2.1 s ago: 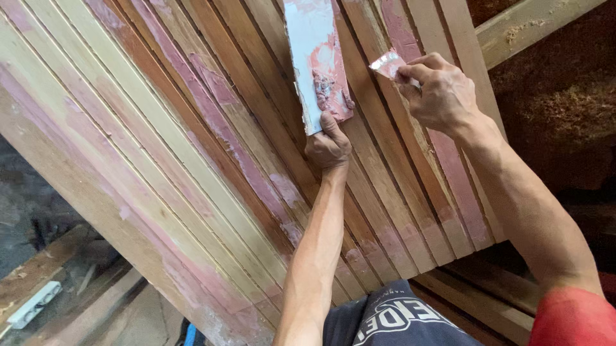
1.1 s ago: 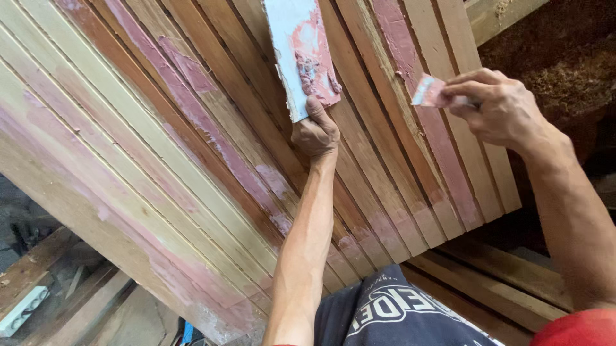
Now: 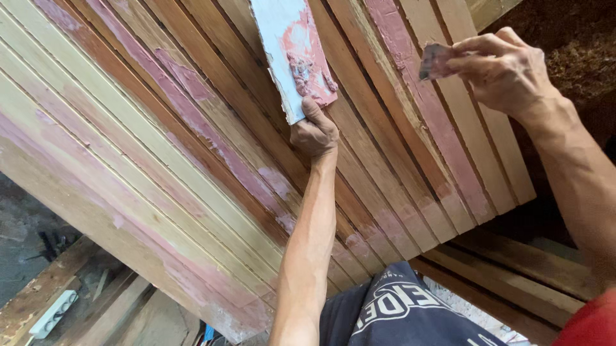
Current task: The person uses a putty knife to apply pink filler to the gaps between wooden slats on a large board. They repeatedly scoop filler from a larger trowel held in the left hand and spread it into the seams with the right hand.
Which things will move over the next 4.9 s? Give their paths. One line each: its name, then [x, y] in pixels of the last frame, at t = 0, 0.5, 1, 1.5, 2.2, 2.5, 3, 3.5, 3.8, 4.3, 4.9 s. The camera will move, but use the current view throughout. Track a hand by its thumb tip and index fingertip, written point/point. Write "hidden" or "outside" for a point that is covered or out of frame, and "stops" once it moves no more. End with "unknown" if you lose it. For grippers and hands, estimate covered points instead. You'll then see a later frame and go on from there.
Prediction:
pale blue rectangular filler trowel: [294, 53] [294, 52] [291, 49] [371, 228] [396, 296] [365, 239] [312, 106] [315, 101] stops
small putty knife: [449, 62] [453, 79] [447, 182] [386, 289] outside [433, 307] [447, 111] [433, 60] [450, 51] [443, 68] [417, 47]
left hand: [307, 100]/[303, 98] [308, 98]/[303, 97] [302, 102]/[311, 105] [329, 269]/[342, 254] [334, 324]/[346, 299] [308, 276]/[325, 264] [301, 154]/[313, 147] [310, 152]/[313, 145] [312, 156]/[308, 146] stops
right hand: [457, 70]/[447, 70] [464, 94]/[454, 89] [451, 192]/[449, 181] [385, 296]/[393, 293] outside [432, 327]/[428, 314] [455, 126]/[448, 117] [452, 61]/[427, 73] [458, 58]/[442, 71] [462, 82]/[434, 83] [425, 71]/[412, 59]

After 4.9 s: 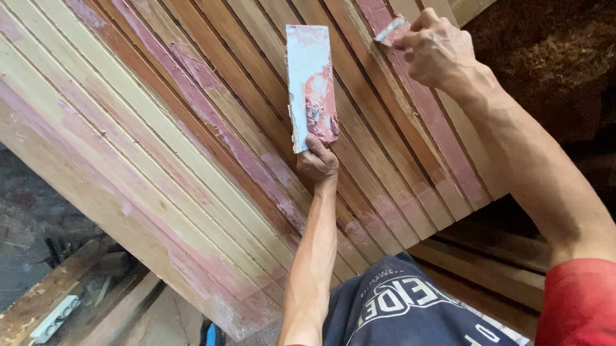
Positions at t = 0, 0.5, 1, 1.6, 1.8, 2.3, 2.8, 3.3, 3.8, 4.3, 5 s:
pale blue rectangular filler trowel: [312, 86] [309, 86] [305, 83] [303, 112] [306, 181] [234, 345] outside outside [24, 329] outside [139, 208]
small putty knife: [401, 37] [453, 104] [449, 90] [445, 206] [388, 280] outside outside outside outside outside [251, 338]
left hand: [310, 136]/[304, 128] [310, 135]/[305, 131] [307, 134]/[314, 138] [295, 151]/[298, 138] [281, 217]/[279, 191] outside/[204, 342] outside outside outside/[13, 328] outside/[31, 337] [92, 232]/[125, 202]
right hand: [410, 57]/[397, 48] [471, 113]/[446, 115] [468, 108]/[446, 103] [450, 222]/[450, 206] [391, 290]/[393, 270] outside outside outside outside outside [246, 336]/[257, 318]

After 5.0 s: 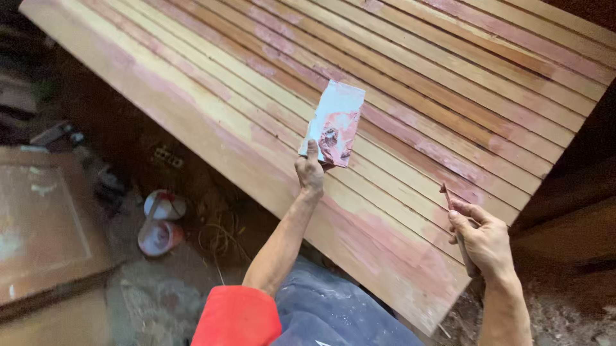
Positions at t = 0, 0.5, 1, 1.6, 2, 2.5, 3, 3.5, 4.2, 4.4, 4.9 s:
pale blue rectangular filler trowel: [334, 122] [272, 27] outside outside outside [249, 1] outside outside outside outside outside
small putty knife: [456, 223] [359, 138] outside outside outside [405, 5] outside outside outside outside outside
left hand: [310, 140]/[318, 136] [248, 39]/[257, 50] outside [224, 3]/[236, 22] [223, 0]/[234, 16] [226, 13]/[237, 37] [226, 3]/[238, 24] outside/[237, 13] outside/[236, 17] outside/[236, 15] [229, 3]/[237, 19]
right hand: [452, 214]/[452, 204] [363, 124]/[372, 120] [372, 1]/outside outside outside [403, 10]/[404, 10] [391, 2]/[391, 3] outside outside outside outside

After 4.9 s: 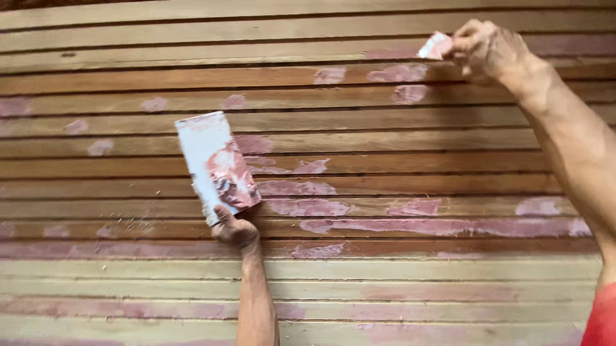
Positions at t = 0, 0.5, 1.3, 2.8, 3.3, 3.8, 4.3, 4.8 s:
pale blue rectangular filler trowel: [217, 164] [219, 167] [232, 160] [138, 138] stops
small putty knife: [447, 47] [349, 166] [281, 200] [362, 75] [340, 74] [281, 78] [307, 46] [384, 45]
left hand: [213, 206]/[224, 203] [206, 208]/[216, 191] [205, 195]/[225, 189] [112, 177]/[146, 183] [110, 176]/[139, 175] [116, 177]/[152, 180] [115, 177]/[142, 177] [112, 176]/[139, 175]
right hand: [459, 56]/[455, 51] [351, 171]/[347, 154] [288, 223]/[280, 203] [364, 83]/[361, 77] [344, 76]/[337, 73] [281, 79]/[283, 83] [320, 51]/[302, 57] [395, 54]/[383, 49]

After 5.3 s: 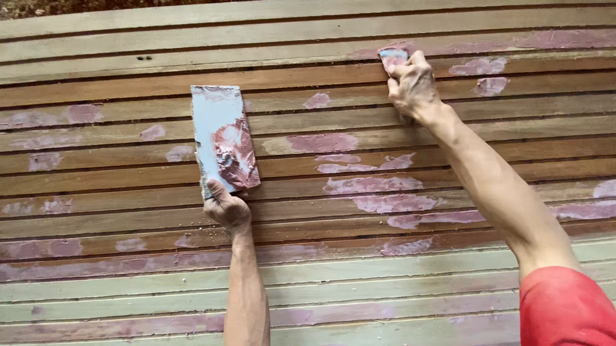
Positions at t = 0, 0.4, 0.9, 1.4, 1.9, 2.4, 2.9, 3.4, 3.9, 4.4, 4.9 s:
small putty knife: [398, 71] [392, 72] [338, 77] [354, 48] [438, 40] [457, 61] [426, 73] [321, 78] [304, 78] [285, 52] [343, 47]
left hand: [208, 182]/[223, 178] [209, 182]/[220, 173] [210, 183]/[221, 171] [211, 181]/[221, 175] [209, 181]/[219, 176] [210, 179]/[219, 174] [208, 180]/[213, 169] [210, 181]/[226, 176] [211, 179]/[224, 173] [213, 180]/[227, 176] [213, 181]/[227, 178]
right hand: [398, 77]/[392, 68] [396, 71]/[383, 64] [345, 80]/[345, 87] [371, 55]/[347, 59] [452, 50]/[437, 48] [457, 77]/[450, 64] [428, 75]/[424, 66] [319, 86]/[311, 74] [308, 86]/[304, 85] [301, 66]/[283, 60] [357, 55]/[338, 56]

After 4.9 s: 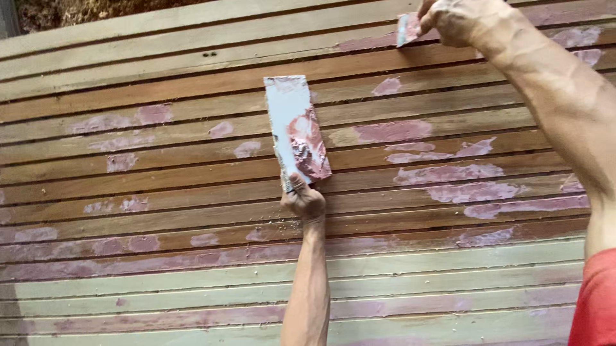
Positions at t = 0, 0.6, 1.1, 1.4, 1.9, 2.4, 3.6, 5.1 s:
pale blue rectangular filler trowel: [296, 131] [299, 137] [226, 223] [142, 251] [140, 199] [129, 166] [126, 165] [126, 163]
small putty knife: [419, 26] [431, 143] [282, 263] [218, 329] [232, 267] [289, 71] [328, 64] [387, 36]
left hand: [291, 175]/[299, 171] [289, 183]/[293, 175] [192, 271]/[215, 261] [109, 304]/[142, 286] [116, 246]/[138, 231] [110, 210]/[130, 202] [110, 208]/[137, 205] [110, 207]/[135, 206]
right hand: [434, 34]/[411, 36] [452, 153]/[441, 150] [296, 273]/[287, 269] outside/[221, 334] [236, 280]/[229, 261] [288, 78]/[288, 64] [330, 74]/[326, 70] [383, 54]/[385, 52]

